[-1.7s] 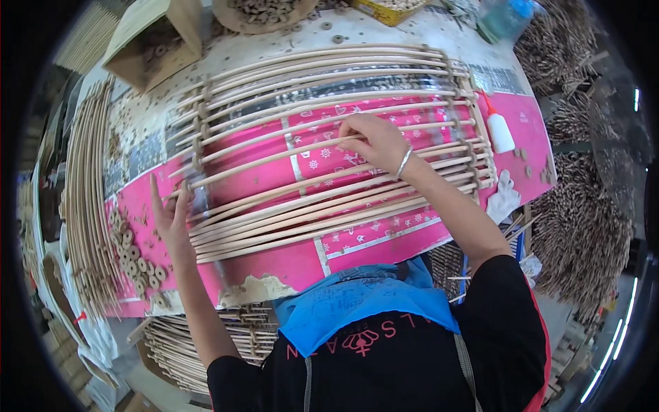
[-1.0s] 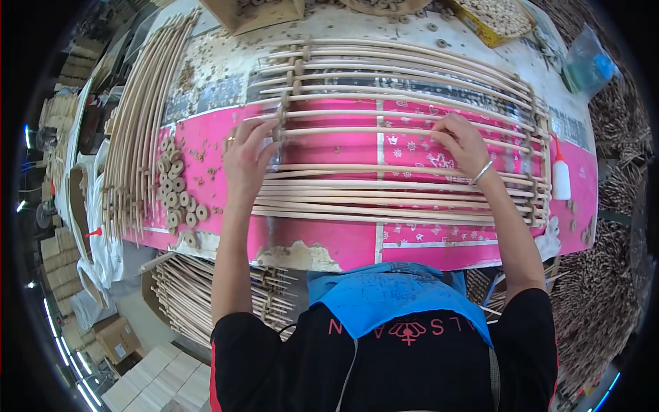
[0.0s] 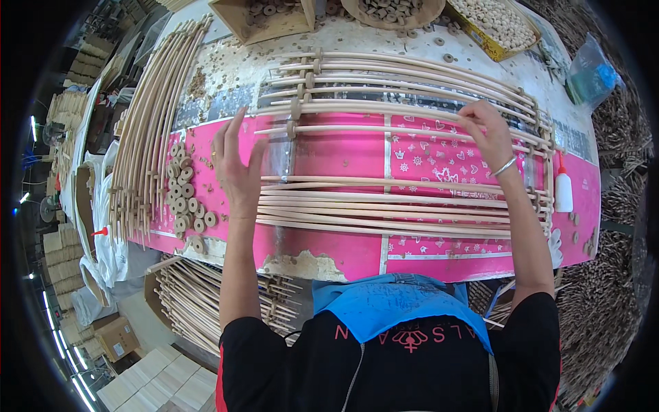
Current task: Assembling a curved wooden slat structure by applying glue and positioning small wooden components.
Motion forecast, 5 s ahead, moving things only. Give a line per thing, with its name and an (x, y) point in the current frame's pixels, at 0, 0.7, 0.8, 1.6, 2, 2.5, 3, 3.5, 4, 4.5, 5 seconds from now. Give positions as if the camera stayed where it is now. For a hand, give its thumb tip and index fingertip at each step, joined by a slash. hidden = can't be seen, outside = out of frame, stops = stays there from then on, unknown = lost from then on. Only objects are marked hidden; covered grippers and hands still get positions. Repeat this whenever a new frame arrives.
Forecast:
long wooden rod with discs: (405, 130) (405, 130) (405, 130) (405, 130) (405, 130) (405, 130) (405, 130) (405, 130) (405, 130) (405, 130) (405, 85)
long wooden rod with discs: (402, 182) (402, 182) (402, 182) (402, 169) (391, 155) (386, 152) (402, 150) (413, 147) (400, 145) (400, 146) (401, 127)
small brown ring disc: hidden hidden hidden hidden (227, 173) (258, 159) (267, 153) (276, 150) (290, 146) (289, 148) (289, 131)
left hand: (264, 140)/(245, 113) (227, 174)/(215, 158) (224, 176)/(212, 159) (194, 207)/(193, 191) (223, 177)/(223, 161) (252, 162)/(236, 143) (266, 154)/(235, 133) (276, 151)/(258, 127) (287, 158)/(284, 136) (286, 161)/(283, 138) (259, 156)/(245, 134)
right hand: (460, 121)/(463, 116) (464, 110)/(467, 106) (466, 110)/(468, 106) (448, 184)/(450, 177) (448, 173)/(448, 167) (444, 167)/(446, 159) (435, 158)/(437, 151) (431, 150)/(433, 147) (435, 151)/(436, 148) (438, 152)/(443, 148) (467, 91)/(470, 87)

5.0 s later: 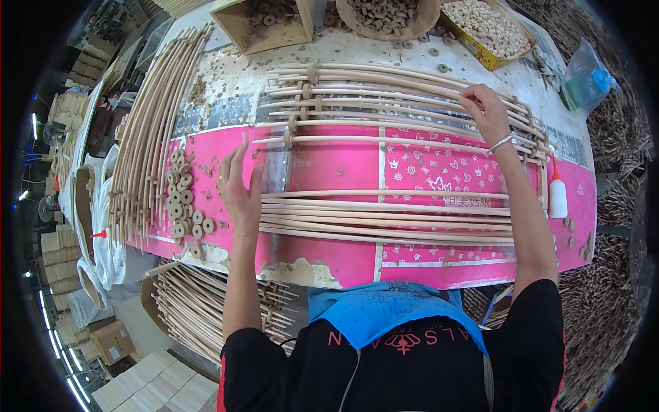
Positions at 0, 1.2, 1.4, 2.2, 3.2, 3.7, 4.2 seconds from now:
white glue bottle with red nozzle: (558, 197) (558, 197) (558, 197) (558, 197) (351, 173) (337, 175) (338, 174)
bunch of long wooden rods: (391, 221) (383, 211) (384, 211) (405, 207) (378, 207) stops
left hand: (259, 164)/(245, 142) (254, 229)/(250, 210) (301, 235)/(301, 213) (308, 231)/(305, 204) (364, 229)/(349, 194) stops
right hand: (462, 102)/(465, 97) (431, 204)/(427, 194) (406, 224)/(400, 212) (559, 192)/(575, 192) (361, 196)/(356, 159) (344, 190)/(335, 159) (343, 188)/(335, 159)

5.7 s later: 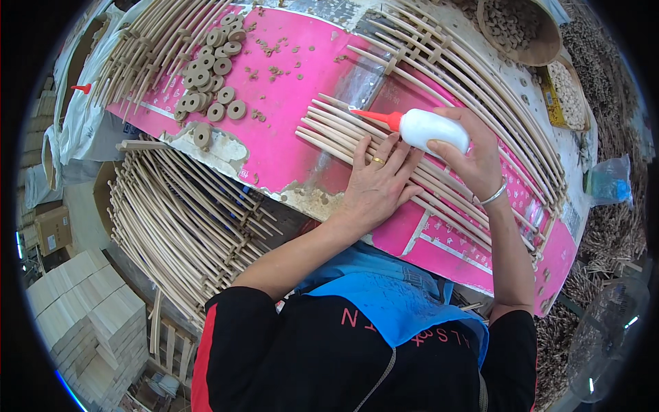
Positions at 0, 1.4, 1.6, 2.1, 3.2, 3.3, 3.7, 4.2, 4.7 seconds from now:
white glue bottle with red nozzle: (426, 129) (414, 135) (415, 137) (415, 137) (411, 145) (408, 146) (410, 147) (408, 154) (399, 155)
bunch of long wooden rods: (426, 179) (427, 182) (425, 181) (426, 182) (424, 189) (423, 190) (422, 191) (422, 195) (425, 196)
left hand: (419, 190)/(417, 150) (419, 189)/(415, 155) (418, 188)/(415, 156) (402, 192)/(411, 175) (398, 208)/(404, 195) stops
right hand: (433, 143)/(440, 115) (422, 148)/(427, 118) (422, 149)/(427, 120) (423, 150)/(426, 119) (418, 158)/(422, 127) (415, 160)/(418, 128) (415, 161)/(420, 130) (413, 165)/(415, 135) (407, 167)/(406, 136)

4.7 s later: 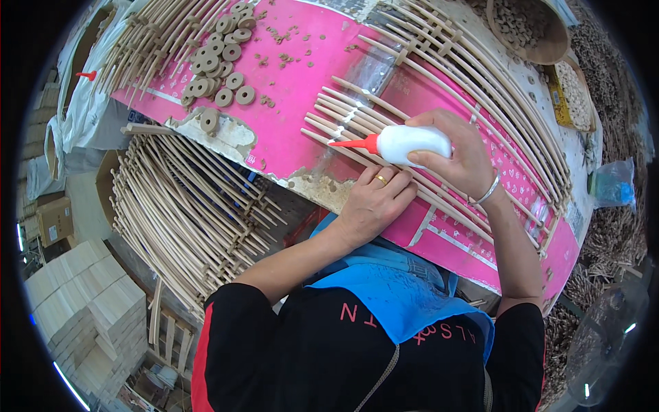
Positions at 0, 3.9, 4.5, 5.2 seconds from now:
white glue bottle with red nozzle: (406, 144) (560, 243) stops
long wooden rod with discs: hidden (483, 179) (459, 156) (458, 139)
small brown ring disc: hidden hidden (236, 93) (307, 58)
left hand: (403, 200)/(410, 185) (268, 119)/(265, 96) (241, 104)/(240, 83) (301, 56)/(310, 53)
right hand: (414, 156)/(413, 126) (555, 302)/(564, 281) (484, 175)/(488, 164) (482, 166)/(486, 162)

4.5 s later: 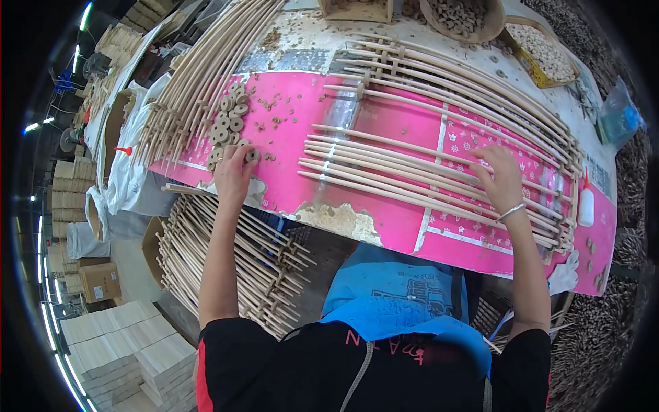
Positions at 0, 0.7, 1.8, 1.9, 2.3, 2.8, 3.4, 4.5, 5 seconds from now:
long wooden rod with discs: (441, 154) (438, 142) (438, 132) (446, 134) (459, 140) (444, 132) (449, 137) (449, 125) (449, 125)
small brown ring disc: (250, 156) (294, 113) (326, 104) (332, 100) (327, 101) (343, 99) (356, 105) stops
left hand: (254, 163)/(250, 146) (286, 115)/(294, 111) (313, 102)/(322, 105) (313, 103)/(324, 102) (310, 101)/(318, 102) (323, 101)/(322, 102) (349, 116)/(350, 97) (256, 115)/(253, 104) (239, 134)/(233, 121)
right hand: (476, 166)/(476, 153) (473, 158)/(475, 153) (469, 142)/(472, 136) (467, 142)/(470, 137) (459, 137)/(463, 133) (472, 140)/(474, 137) (473, 141)/(475, 139) (479, 169)/(482, 160) (479, 180)/(480, 176)

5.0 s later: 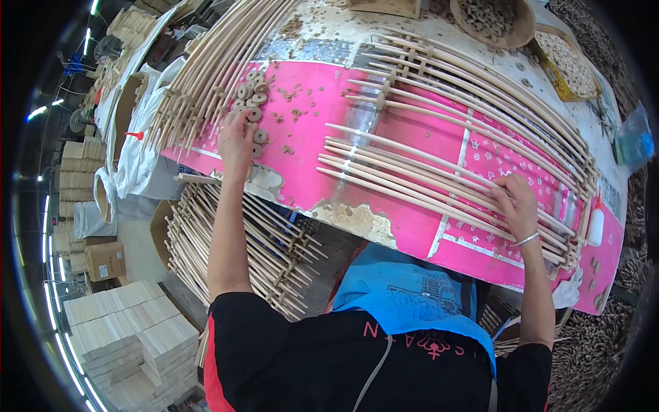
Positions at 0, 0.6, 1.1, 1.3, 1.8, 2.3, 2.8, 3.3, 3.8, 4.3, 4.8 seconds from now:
long wooden rod with discs: (456, 168) (458, 152) (453, 146) (449, 144) (450, 142) (455, 144) (458, 147) (460, 151) (468, 154) (467, 149) (466, 146)
small brown ring disc: hidden (261, 91) (308, 100) (322, 104) (338, 104) (357, 109) (367, 118) (355, 119) (358, 116) (355, 115) (365, 115)
left hand: (256, 124)/(251, 109) (265, 97)/(256, 92) (297, 98)/(309, 95) (315, 102)/(324, 103) (333, 102)/(339, 107) (348, 112)/(346, 114) (363, 126)/(368, 107) (353, 125)/(358, 107) (357, 124)/(363, 106) (355, 123)/(361, 105) (361, 124)/(368, 105)
right hand: (496, 190)/(498, 186) (497, 178)/(498, 174) (489, 170)/(491, 163) (488, 166)/(492, 158) (491, 160)/(495, 156) (486, 162)/(490, 160) (487, 161)/(490, 160) (477, 157)/(484, 151) (480, 156)/(485, 153) (484, 156)/(489, 152) (491, 158)/(496, 151)

